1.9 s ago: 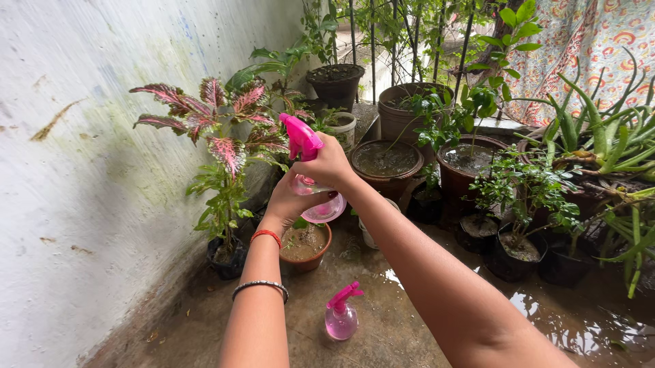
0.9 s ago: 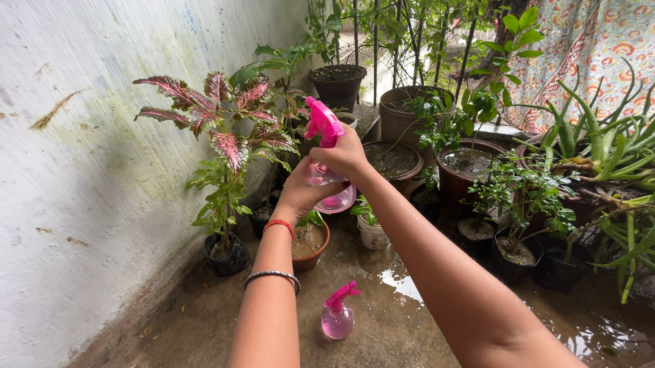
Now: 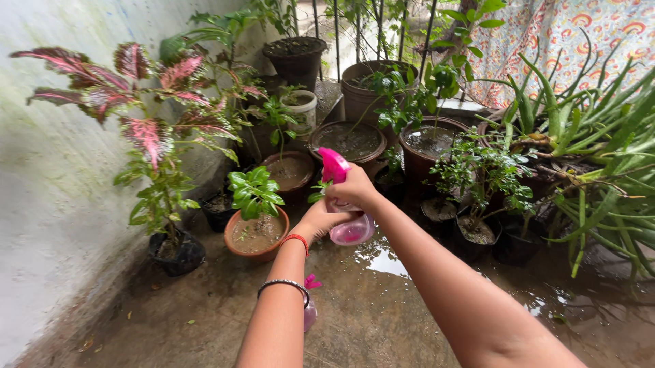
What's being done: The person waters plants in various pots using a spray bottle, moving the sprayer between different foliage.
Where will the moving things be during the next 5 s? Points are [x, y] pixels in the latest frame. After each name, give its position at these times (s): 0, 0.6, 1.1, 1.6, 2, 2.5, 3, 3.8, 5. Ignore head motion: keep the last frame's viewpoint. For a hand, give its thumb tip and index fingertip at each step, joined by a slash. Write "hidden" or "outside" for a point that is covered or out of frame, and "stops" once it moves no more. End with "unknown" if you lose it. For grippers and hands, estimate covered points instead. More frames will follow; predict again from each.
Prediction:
clear spray bottle with pink trigger: [345, 202] [367, 226] [362, 212] [338, 183] [328, 179] [314, 165] [285, 156] [374, 135] [482, 149]
left hand: [357, 215]/[355, 196] [379, 231]/[367, 229] [373, 222]/[363, 216] [351, 204]/[341, 175] [341, 202]/[329, 171] [330, 190]/[316, 160] [305, 183]/[288, 149] [386, 161]/[372, 125] [498, 175]/[476, 143]
right hand: [327, 190]/[325, 175] [354, 215]/[360, 213] [349, 203]/[354, 196] [325, 173]/[327, 161] [313, 170]/[312, 150] [299, 157]/[299, 136] [267, 146]/[262, 121] [359, 118]/[363, 103] [472, 130]/[478, 118]

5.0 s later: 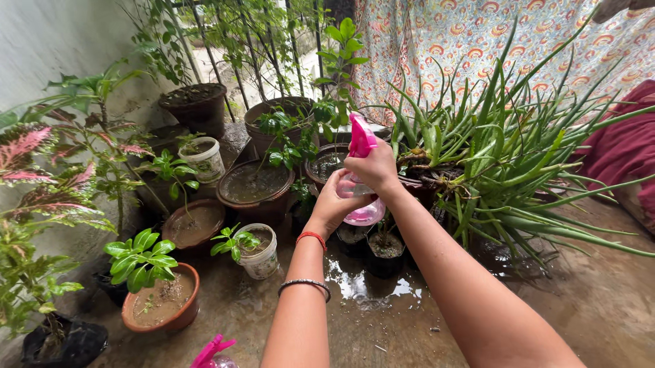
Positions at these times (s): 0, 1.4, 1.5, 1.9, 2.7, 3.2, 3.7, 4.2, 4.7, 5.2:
clear spray bottle with pink trigger: [360, 176] [255, 203] [246, 206] [232, 196] [346, 159] [444, 168] [489, 188] [505, 190] [504, 191] [493, 191]
left hand: [373, 198]/[357, 171] [273, 224]/[264, 192] [265, 226]/[257, 195] [249, 223]/[249, 196] [358, 193]/[350, 150] [459, 201]/[446, 162] [504, 218]/[487, 182] [519, 219]/[507, 183] [516, 217]/[507, 185] [502, 215]/[493, 185]
right hand: [348, 160]/[352, 149] [234, 196]/[233, 183] [225, 199]/[226, 185] [208, 193]/[210, 177] [333, 141]/[342, 125] [426, 149]/[437, 138] [471, 174]/[475, 174] [487, 174]/[495, 167] [491, 173]/[500, 164] [482, 173]/[487, 174]

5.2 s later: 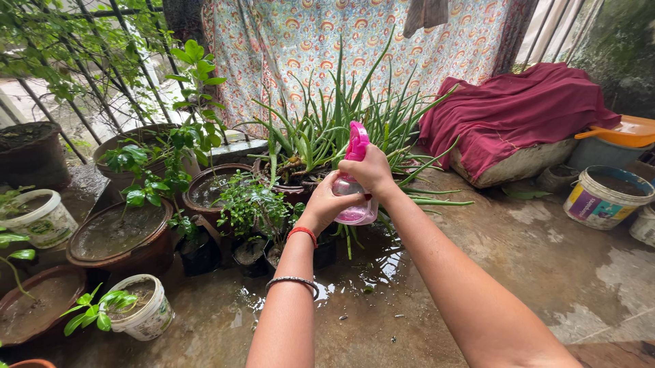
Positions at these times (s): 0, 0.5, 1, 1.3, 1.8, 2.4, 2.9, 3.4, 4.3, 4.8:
clear spray bottle with pink trigger: [355, 179] [331, 182] [315, 184] [303, 187] [284, 187] [260, 205] [252, 248] [265, 254] [277, 247] [297, 234]
left hand: [364, 197]/[355, 173] [342, 201]/[333, 179] [326, 203]/[316, 179] [316, 206]/[305, 181] [299, 209]/[283, 180] [274, 225]/[263, 193] [264, 266]/[260, 245] [273, 267]/[268, 252] [287, 260]/[281, 243] [306, 247]/[303, 231]
right hand: [343, 164]/[348, 165] [317, 171]/[328, 169] [300, 173]/[310, 166] [288, 176]/[297, 167] [267, 176]/[275, 168] [239, 197]/[241, 181] [235, 241]/[237, 228] [248, 248]/[253, 239] [263, 241]/[267, 231] [282, 227]/[293, 212]

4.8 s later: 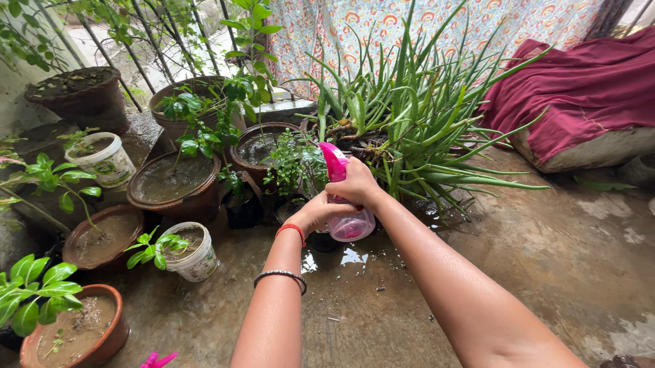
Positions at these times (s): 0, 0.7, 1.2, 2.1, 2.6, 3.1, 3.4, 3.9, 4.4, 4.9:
clear spray bottle with pink trigger: [345, 197] [376, 179] [388, 171] [406, 161] [420, 150] [401, 138] [344, 142] [235, 198] [220, 245] [229, 271]
left hand: [355, 211]/[351, 194] [386, 198]/[378, 177] [397, 190]/[387, 169] [410, 180]/[403, 156] [421, 175]/[408, 145] [403, 164]/[388, 136] [356, 168]/[334, 135] [265, 216]/[244, 186] [249, 257]/[227, 231] [252, 280]/[214, 267]
right hand: [330, 188]/[342, 174] [362, 169]/[363, 154] [375, 160]/[377, 150] [391, 150]/[396, 135] [401, 140]/[406, 122] [377, 129]/[384, 112] [324, 130]/[329, 115] [224, 190]/[220, 162] [208, 246]/[206, 214] [230, 279]/[228, 262]

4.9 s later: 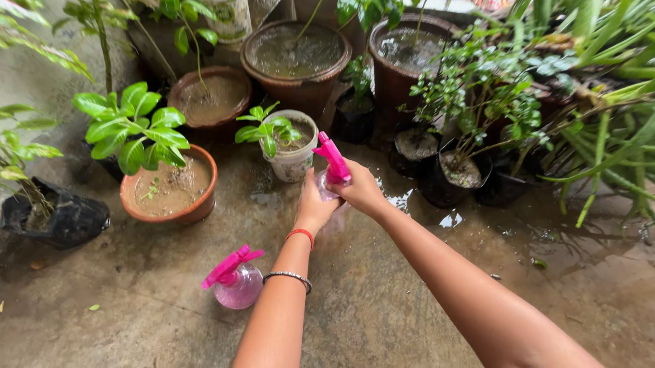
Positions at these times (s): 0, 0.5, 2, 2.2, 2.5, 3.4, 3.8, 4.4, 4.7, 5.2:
clear spray bottle with pink trigger: [334, 179] [332, 193] [333, 203] stops
clear spray bottle with pink trigger: [235, 280] [235, 280] [258, 257] [266, 250] [266, 251] [269, 189] [392, 89] hidden hidden outside
left hand: [345, 197]/[309, 168] [330, 206]/[310, 180] [270, 213]/[277, 218] [273, 203]/[285, 214] [264, 202]/[280, 226] [273, 165]/[290, 159] [374, 154]/[359, 93] [507, 111]/[470, 48] [561, 134]/[486, 96] [552, 213]/[512, 152]
right hand: [328, 188]/[331, 169] [332, 200]/[335, 183] [298, 184]/[280, 215] [305, 179]/[290, 207] [296, 213]/[296, 212] [297, 147]/[296, 134] [350, 46]/[344, 36] outside [491, 49]/outside [481, 122]/[504, 94]

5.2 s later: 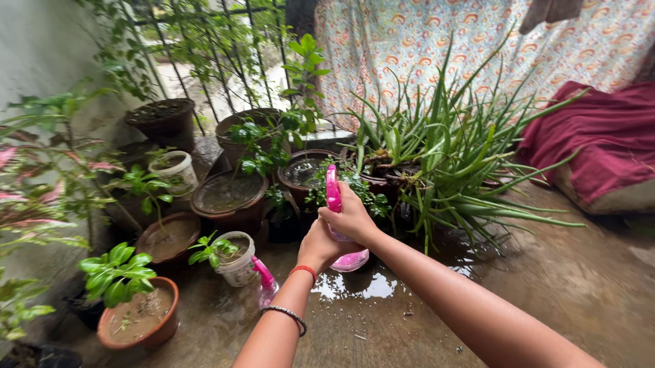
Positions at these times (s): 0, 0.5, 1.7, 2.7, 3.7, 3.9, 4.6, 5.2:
clear spray bottle with pink trigger: [343, 225] [355, 228] [355, 243] [341, 245] [359, 245] [366, 245] [360, 246] [341, 245]
left hand: [362, 248]/[344, 222] [365, 259]/[346, 227] [367, 274]/[358, 247] [356, 271]/[343, 244] [374, 274]/[362, 250] [381, 272]/[369, 252] [375, 274]/[363, 253] [355, 273]/[345, 250]
right hand: [322, 211]/[331, 193] [335, 210]/[343, 188] [339, 228]/[345, 218] [327, 229]/[332, 219] [347, 230]/[350, 216] [353, 229]/[357, 219] [348, 230]/[350, 216] [327, 230]/[331, 217]

